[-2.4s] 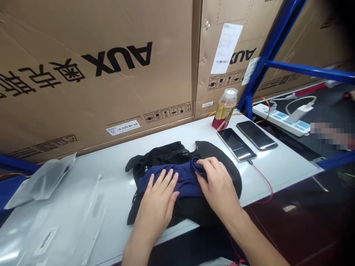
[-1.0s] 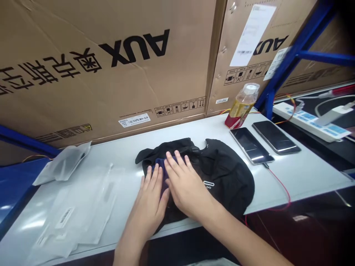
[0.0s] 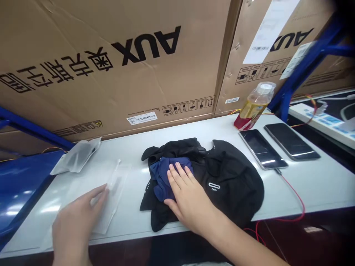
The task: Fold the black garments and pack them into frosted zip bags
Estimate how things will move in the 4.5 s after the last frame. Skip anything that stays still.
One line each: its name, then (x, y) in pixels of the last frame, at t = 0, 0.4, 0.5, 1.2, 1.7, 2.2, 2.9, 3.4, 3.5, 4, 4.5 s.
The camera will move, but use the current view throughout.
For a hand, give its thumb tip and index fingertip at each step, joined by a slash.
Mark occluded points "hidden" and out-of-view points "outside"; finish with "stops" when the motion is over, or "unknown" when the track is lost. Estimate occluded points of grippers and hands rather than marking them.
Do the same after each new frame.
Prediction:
navy blue garment: (168, 177) (179, 170) (179, 170) (175, 177) (175, 173) (186, 189) (179, 187) (170, 179) (169, 183) (169, 192) (164, 187)
frosted zip bag: (101, 194) (135, 179) (138, 179) (138, 189) (141, 188) (152, 189) (150, 191) (148, 191) (148, 190) (148, 195) (152, 192)
left hand: (105, 191)/(100, 188) (150, 190)/(150, 183) (157, 189)/(156, 187) (145, 185)/(147, 196) (150, 187)/(150, 199) (160, 180)/(161, 195) (167, 187)/(165, 195) (166, 198)/(165, 203) (165, 198)/(164, 204) (162, 198)/(160, 171) (165, 202)/(155, 170)
right hand: (163, 200)/(167, 173) (165, 198)/(156, 178) (167, 193)/(158, 183) (182, 162)/(193, 168) (185, 167)/(193, 165) (197, 182)/(193, 167) (182, 218)/(171, 190) (173, 189)/(174, 186) (172, 196)/(174, 193) (172, 199)/(162, 199) (161, 187)/(160, 187)

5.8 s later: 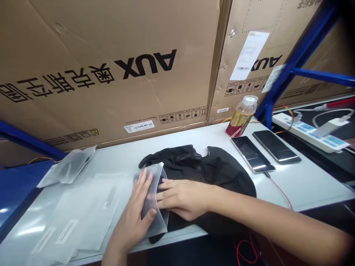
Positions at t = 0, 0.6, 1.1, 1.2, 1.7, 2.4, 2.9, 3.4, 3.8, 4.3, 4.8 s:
navy blue garment: (154, 198) (157, 199) (159, 198) (160, 198) (169, 208) hidden hidden hidden hidden hidden hidden
frosted zip bag: (148, 201) (151, 201) (147, 204) (149, 204) (165, 214) (169, 214) (162, 197) (151, 185) (128, 140) (109, 154) (107, 157)
black balaclava with white logo: (202, 176) (202, 176) (202, 176) (202, 176) (202, 176) (202, 176) (202, 176) (202, 176) (202, 176) (202, 176) (195, 189)
left hand: (157, 210)/(152, 175) (162, 203)/(161, 178) (157, 166)/(158, 164) (160, 164)/(159, 167) (175, 167)/(174, 173) (174, 164)/(174, 170) (160, 155)/(160, 155) (154, 187)/(149, 165) (127, 149)/(135, 139) (123, 153)/(117, 147) (185, 207)/(188, 181)
right hand: (166, 210)/(154, 213) (167, 202)/(162, 199) (180, 182)/(172, 180) (178, 184)/(171, 181) (176, 176)/(180, 180) (176, 187)/(185, 198) (176, 226)/(187, 244) (192, 193)/(186, 174) (192, 193)/(187, 174) (193, 193)/(187, 176) (220, 186)/(214, 168)

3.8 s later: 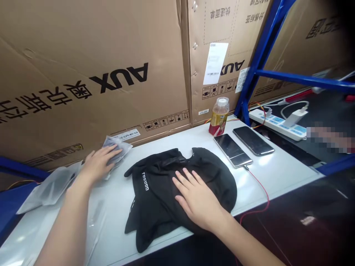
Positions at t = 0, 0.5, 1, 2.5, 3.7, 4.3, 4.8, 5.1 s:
frosted zip bag: (112, 152) (94, 169) (88, 174) stops
black balaclava with white logo: (177, 192) (177, 192) (176, 192) (176, 195) (175, 195) (174, 202) stops
left hand: (113, 161)/(120, 151) (109, 166)/(103, 160) (171, 212)/(171, 186) (166, 198)/(172, 180) (147, 168)/(153, 163) (153, 226)/(159, 204) (149, 231)/(153, 216) (138, 218)/(140, 222)
right hand: (177, 196)/(172, 179) (178, 196)/(172, 181) (203, 186)/(197, 169) (201, 192)/(195, 188) (177, 164)/(172, 163) (202, 216)/(188, 198) (218, 205)/(212, 203) (216, 196)/(212, 194)

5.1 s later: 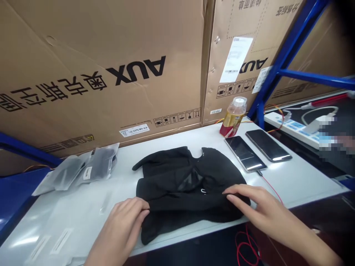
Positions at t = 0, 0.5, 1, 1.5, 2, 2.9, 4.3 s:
black balaclava with white logo: (187, 202) (187, 197) (194, 195) (197, 195) (168, 195) (169, 192) (161, 196)
left hand: (147, 212)/(149, 216) (196, 195)/(201, 176) (200, 192)/(197, 171) (199, 192)/(196, 173) (187, 204)/(191, 185) (187, 197)/(186, 176) (165, 196)/(162, 175)
right hand: (229, 199)/(223, 196) (216, 185)/(207, 178) (211, 195)/(206, 174) (227, 192)/(234, 184) (183, 191)/(182, 176) (197, 192)/(194, 170) (157, 193)/(155, 173)

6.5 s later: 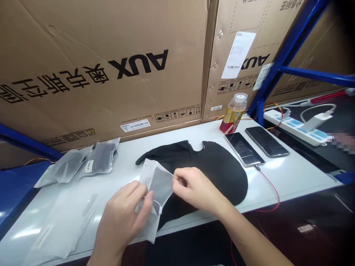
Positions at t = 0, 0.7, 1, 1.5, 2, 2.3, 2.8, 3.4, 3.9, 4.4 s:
black balaclava with white logo: (165, 191) (160, 190) (159, 182) (168, 192) (165, 191) (163, 193) (157, 191) (156, 193) stops
frosted zip bag: (147, 196) (118, 210) (120, 213) (148, 206) (144, 208) (149, 210) (147, 199) (144, 196) (145, 202) (146, 202)
left hand: (147, 193)/(146, 204) (126, 192)/(120, 210) (134, 193)/(126, 211) (156, 184)/(155, 198) (159, 207)/(161, 207) (157, 205)/(159, 211) (159, 200)/(164, 195) (161, 193)/(155, 168) (156, 185)/(154, 167) (155, 186)/(152, 167)
right hand: (177, 185)/(183, 191) (162, 205)/(151, 186) (164, 185)/(156, 171) (177, 199)/(161, 188) (165, 205)/(157, 181) (170, 195)/(156, 185) (162, 188)/(156, 182) (160, 194)/(159, 195) (166, 207)/(154, 189) (159, 204)/(155, 182)

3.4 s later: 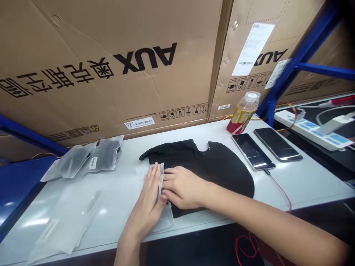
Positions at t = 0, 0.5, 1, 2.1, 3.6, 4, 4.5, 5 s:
black balaclava with white logo: (161, 194) (163, 196) (163, 195) (162, 200) (160, 201) (153, 203) (153, 201) (148, 201)
frosted zip bag: (149, 198) (150, 204) (151, 204) (150, 206) (150, 206) (145, 208) (144, 201) (139, 201)
left hand: (166, 195)/(160, 168) (160, 186)/(159, 166) (159, 187)/(156, 167) (159, 187)/(156, 168) (164, 188)/(163, 167) (163, 204)/(152, 175) (161, 197)/(158, 172) (151, 196)/(153, 174)
right hand: (164, 195)/(163, 196) (171, 210)/(159, 190) (164, 206)/(159, 182) (165, 209)/(163, 192) (165, 200)/(160, 197) (173, 215)/(153, 196) (170, 212)/(158, 206) (155, 207)/(151, 197)

